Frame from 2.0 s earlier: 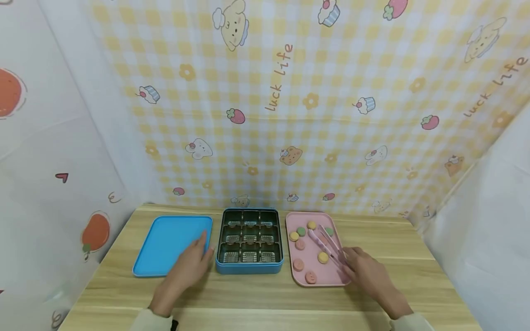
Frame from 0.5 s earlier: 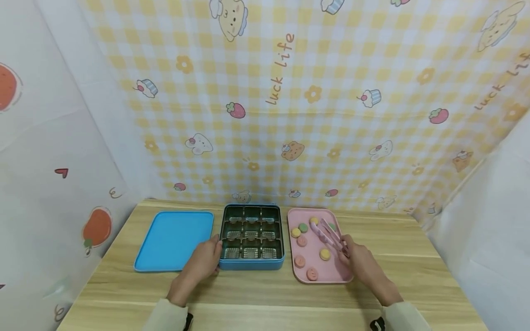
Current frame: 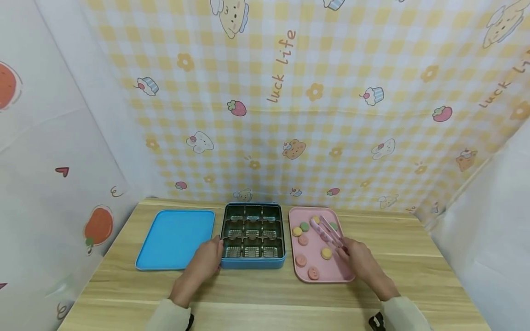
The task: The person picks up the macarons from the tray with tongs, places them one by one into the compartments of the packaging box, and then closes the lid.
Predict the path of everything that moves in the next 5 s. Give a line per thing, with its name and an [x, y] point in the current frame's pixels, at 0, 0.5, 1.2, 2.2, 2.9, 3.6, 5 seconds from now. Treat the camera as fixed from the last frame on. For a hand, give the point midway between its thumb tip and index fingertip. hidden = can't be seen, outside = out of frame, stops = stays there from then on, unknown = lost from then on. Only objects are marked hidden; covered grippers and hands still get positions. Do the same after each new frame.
pink tongs: [330, 235] [329, 234] [319, 227] [289, 227] [270, 234] [271, 234] [315, 227]
yellow macaron: [316, 220] [315, 219] [304, 213] [271, 218] [253, 226] [250, 233] [250, 233]
right hand: [338, 252] [338, 251] [327, 242] [299, 247] [282, 246] [283, 248] [328, 240]

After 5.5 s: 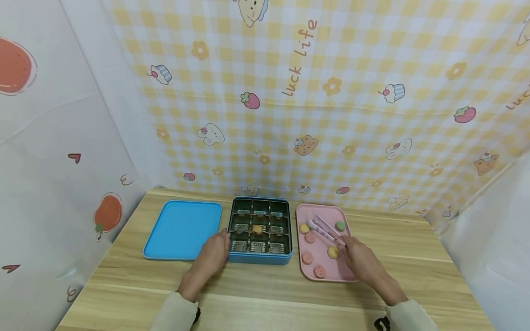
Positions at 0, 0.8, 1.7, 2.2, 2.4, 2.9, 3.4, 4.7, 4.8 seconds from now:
pink tongs: [326, 232] [327, 233] [322, 227] [319, 226] [316, 226] [308, 228] [300, 231] stops
green macaron: [313, 223] [313, 223] [310, 215] [305, 214] [303, 214] [292, 216] [283, 220] [277, 229] [277, 229]
right hand: [340, 246] [341, 247] [337, 242] [334, 241] [331, 241] [320, 243] [312, 246] stops

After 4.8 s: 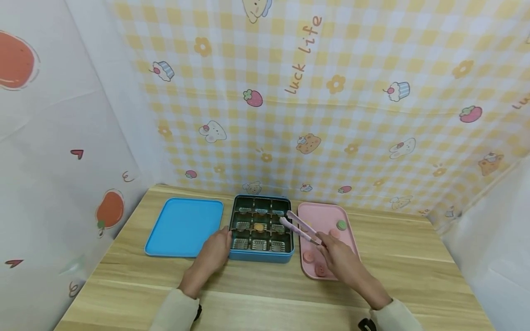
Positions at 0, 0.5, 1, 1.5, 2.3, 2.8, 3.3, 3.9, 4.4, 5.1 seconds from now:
pink tongs: [301, 227] [320, 227] [323, 234] [322, 235] [322, 232] [316, 230] [310, 236] [306, 241] [303, 243] [297, 244]
yellow macaron: [306, 225] [306, 225] [306, 225] [306, 225] [307, 220] [298, 217] [291, 225] [286, 230] [284, 235] [278, 239]
right hand: [314, 243] [333, 241] [338, 246] [336, 248] [337, 243] [329, 243] [324, 250] [320, 255] [319, 258] [313, 252]

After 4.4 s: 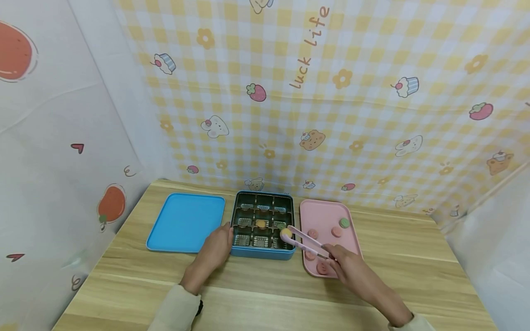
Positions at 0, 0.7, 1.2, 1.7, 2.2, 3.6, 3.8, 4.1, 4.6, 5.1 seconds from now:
pink tongs: [306, 241] [299, 242] [299, 243] [315, 234] [331, 238] [328, 242] [328, 242] [327, 242] [325, 238] [310, 234]
yellow macaron: [286, 233] [280, 236] [281, 244] stops
pink macaron: [313, 234] [313, 234] [313, 234] [313, 234] [313, 234] [313, 234] [312, 231] [312, 231] [309, 226] [293, 223]
right hand: [321, 256] [315, 251] [315, 252] [330, 245] [345, 251] [340, 257] [341, 257] [341, 257] [339, 254] [322, 252]

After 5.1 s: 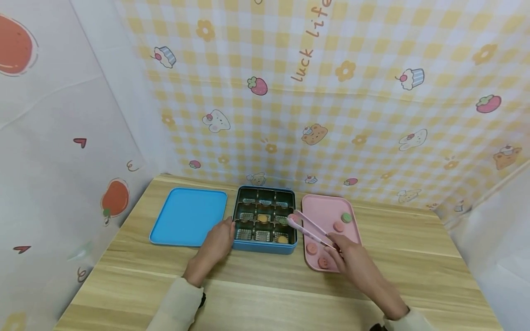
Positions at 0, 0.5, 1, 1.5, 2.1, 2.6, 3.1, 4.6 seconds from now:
pink tongs: [311, 229] [291, 233] [282, 237] [282, 238] [283, 237] [281, 237] [298, 227] [355, 237]
pink macaron: [294, 218] [272, 224] [265, 230] [265, 231] [265, 231] [263, 237] stops
right hand: [323, 247] [305, 248] [298, 250] [296, 252] [296, 253] [296, 253] [310, 243] [368, 255]

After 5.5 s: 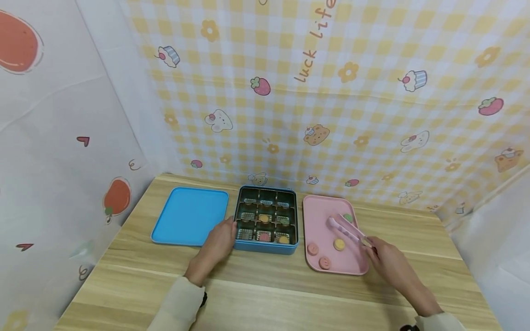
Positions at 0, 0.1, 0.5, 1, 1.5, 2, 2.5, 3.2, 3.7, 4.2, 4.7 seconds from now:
pink tongs: [349, 231] [347, 228] [334, 219] [316, 210] [306, 209] [302, 209] [302, 207] [339, 214] [358, 226] [362, 228] [361, 230]
pink macaron: [333, 221] [331, 218] [316, 209] [301, 200] [290, 199] [286, 199] [285, 207] stops
right hand: [363, 247] [361, 244] [346, 233] [328, 225] [317, 225] [312, 224] [313, 224] [350, 230] [369, 241] [375, 242] [373, 248]

